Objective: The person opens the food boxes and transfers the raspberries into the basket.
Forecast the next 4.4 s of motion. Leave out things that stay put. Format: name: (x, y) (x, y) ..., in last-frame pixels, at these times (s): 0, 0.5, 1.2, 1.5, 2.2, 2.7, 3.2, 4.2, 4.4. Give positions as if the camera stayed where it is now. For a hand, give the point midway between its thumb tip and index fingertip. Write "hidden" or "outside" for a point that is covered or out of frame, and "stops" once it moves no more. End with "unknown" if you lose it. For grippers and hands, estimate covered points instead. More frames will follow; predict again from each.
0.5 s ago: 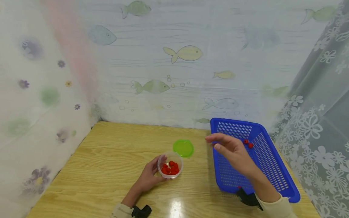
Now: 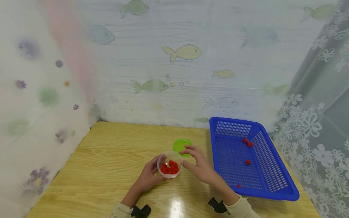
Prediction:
red raspberry: hidden hidden hidden hidden hidden hidden (170, 164) (173, 154) (174, 152)
right hand: (179, 158) (170, 169) (165, 168) (164, 171) (163, 173) (162, 172) (162, 172) (172, 153) (173, 152)

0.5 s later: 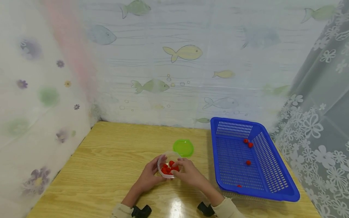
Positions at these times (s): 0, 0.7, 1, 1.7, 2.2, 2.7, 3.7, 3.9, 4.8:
red raspberry: hidden hidden hidden hidden hidden (171, 165) (174, 154) (175, 152) (191, 151)
right hand: (170, 170) (165, 168) (165, 171) (164, 173) (162, 173) (163, 172) (173, 154) (174, 152) (191, 150)

